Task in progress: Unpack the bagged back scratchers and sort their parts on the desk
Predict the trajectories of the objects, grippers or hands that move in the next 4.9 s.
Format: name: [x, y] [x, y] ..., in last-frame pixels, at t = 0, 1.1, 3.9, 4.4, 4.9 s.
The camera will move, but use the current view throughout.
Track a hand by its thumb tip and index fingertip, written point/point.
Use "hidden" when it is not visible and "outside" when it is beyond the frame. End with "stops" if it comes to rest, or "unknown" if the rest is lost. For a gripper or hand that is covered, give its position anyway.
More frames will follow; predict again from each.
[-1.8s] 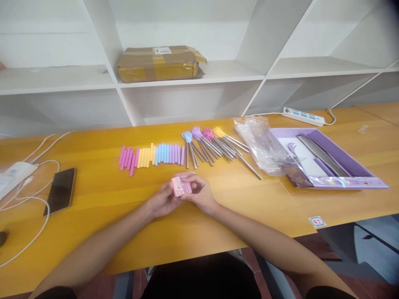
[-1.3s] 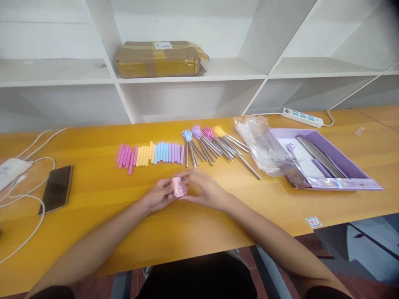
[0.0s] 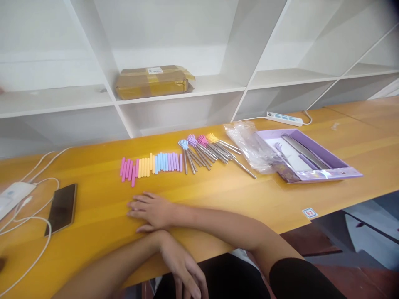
light blue handle sleeve: [156, 164] [156, 164] [156, 164] [156, 164] [164, 171]
left hand: outside [204, 285]/outside unknown
right hand: [137, 233]/[130, 213] [182, 206]/[182, 205] [194, 169]/[198, 169] [195, 166]/[198, 169] [198, 161]/[200, 166]

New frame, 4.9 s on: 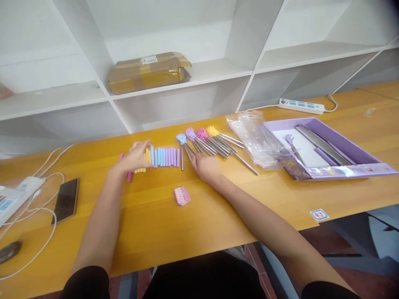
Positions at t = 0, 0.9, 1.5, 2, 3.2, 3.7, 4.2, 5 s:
light blue handle sleeve: [160, 166] [177, 182] [175, 186] [165, 173] [164, 172] [165, 172] [167, 174] [171, 180]
blue-claw telescopic back scratcher: [188, 149] [219, 166] [213, 172] [197, 162] [196, 161] [197, 162] [196, 166] [193, 175]
right hand: [194, 157]/[197, 161] [198, 163]/[192, 174] [191, 169]/[184, 174] [204, 153]/[202, 157] [204, 155]/[207, 156] [203, 156]/[207, 158] [198, 161]/[202, 164] [190, 172]/[195, 174]

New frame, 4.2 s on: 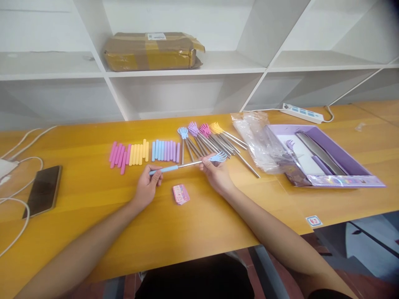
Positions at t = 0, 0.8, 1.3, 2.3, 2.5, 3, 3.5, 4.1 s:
light blue handle sleeve: [165, 169] [170, 177] [172, 178] [164, 170] [163, 168] [168, 175] [128, 167] [106, 162]
blue-claw telescopic back scratcher: [198, 163] [194, 173] [194, 174] [188, 164] [188, 162] [190, 168] [193, 158] [200, 155]
left hand: [161, 171]/[159, 171] [164, 178]/[165, 178] [166, 180]/[166, 180] [164, 171]/[159, 170] [162, 170]/[159, 170] [168, 178]/[172, 174] [114, 170]/[118, 168] [99, 166]/[104, 162]
right hand: [203, 158]/[206, 161] [193, 170]/[197, 171] [190, 172]/[195, 174] [197, 162]/[199, 155] [195, 165]/[197, 156] [197, 165]/[192, 169] [237, 152]/[234, 156] [272, 151]/[267, 148]

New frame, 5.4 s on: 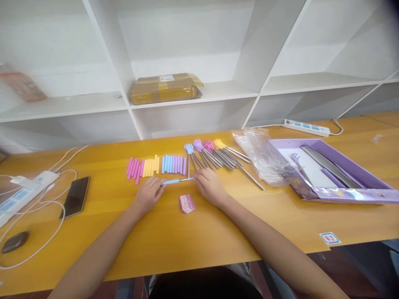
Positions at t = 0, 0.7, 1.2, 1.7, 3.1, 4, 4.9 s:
light blue handle sleeve: [167, 183] [168, 184] [169, 183] [184, 177] [136, 186] [133, 187] [170, 187]
blue-claw telescopic back scratcher: [189, 179] [188, 180] [188, 180] [224, 167] [214, 178] [209, 175] [186, 182]
left hand: [164, 185]/[167, 182] [165, 186]/[169, 184] [164, 185]/[168, 183] [137, 174]/[145, 176] [139, 187]/[132, 190] [131, 188]/[133, 189] [165, 189]/[170, 186]
right hand: [196, 179]/[192, 178] [194, 181]/[190, 180] [194, 179]/[191, 179] [255, 162]/[243, 161] [290, 170]/[290, 170] [276, 161]/[279, 162] [193, 177]/[192, 180]

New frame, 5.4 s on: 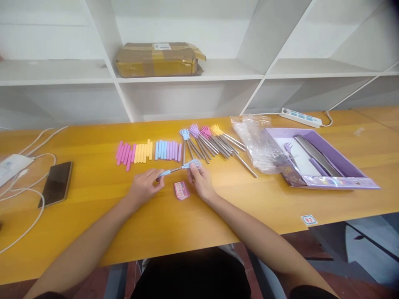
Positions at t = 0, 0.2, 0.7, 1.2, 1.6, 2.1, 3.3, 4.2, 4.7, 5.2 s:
light blue handle sleeve: [163, 174] [166, 174] [165, 178] [167, 175] [140, 185] [123, 192] [167, 177] [166, 175] [165, 170] [128, 179]
blue-claw telescopic back scratcher: [181, 168] [182, 168] [183, 172] [184, 169] [200, 172] [214, 175] [182, 172] [182, 169] [185, 163] [203, 165]
left hand: [160, 176]/[164, 174] [161, 177]/[167, 173] [167, 179]/[167, 178] [167, 178]/[162, 181] [134, 188]/[127, 192] [119, 194]/[111, 199] [170, 179]/[168, 178] [167, 178]/[165, 177] [165, 173]/[160, 175] [124, 179]/[121, 182]
right hand: [192, 162]/[191, 176] [190, 162]/[192, 177] [188, 166]/[193, 183] [188, 161]/[198, 174] [267, 150]/[275, 167] [304, 151]/[319, 166] [189, 163]/[192, 178] [186, 161]/[194, 174] [193, 152]/[201, 164] [277, 142]/[291, 154]

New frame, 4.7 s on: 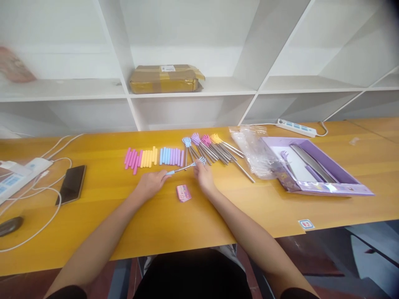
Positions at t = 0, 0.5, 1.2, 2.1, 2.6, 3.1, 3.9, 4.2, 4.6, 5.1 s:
light blue handle sleeve: [169, 174] [135, 181] [143, 174] [171, 176] [170, 172] [169, 171] [173, 180] [173, 182] hidden hidden
blue-claw telescopic back scratcher: [187, 167] [203, 169] [199, 161] [184, 168] [180, 163] [180, 162] [183, 167] [186, 169] [195, 158] [179, 173]
narrow clear plastic bag: hidden hidden hidden hidden hidden hidden [165, 152] [173, 162] [149, 168] [140, 167]
left hand: [169, 176]/[164, 179] [132, 181]/[129, 184] [143, 176]/[138, 179] [173, 177]/[169, 184] [170, 172]/[168, 181] [170, 172]/[168, 181] [179, 187]/[180, 190] [180, 189]/[179, 193] [164, 174]/[162, 181] [157, 171]/[159, 173]
right hand: [194, 157]/[202, 169] [270, 149]/[283, 160] unknown

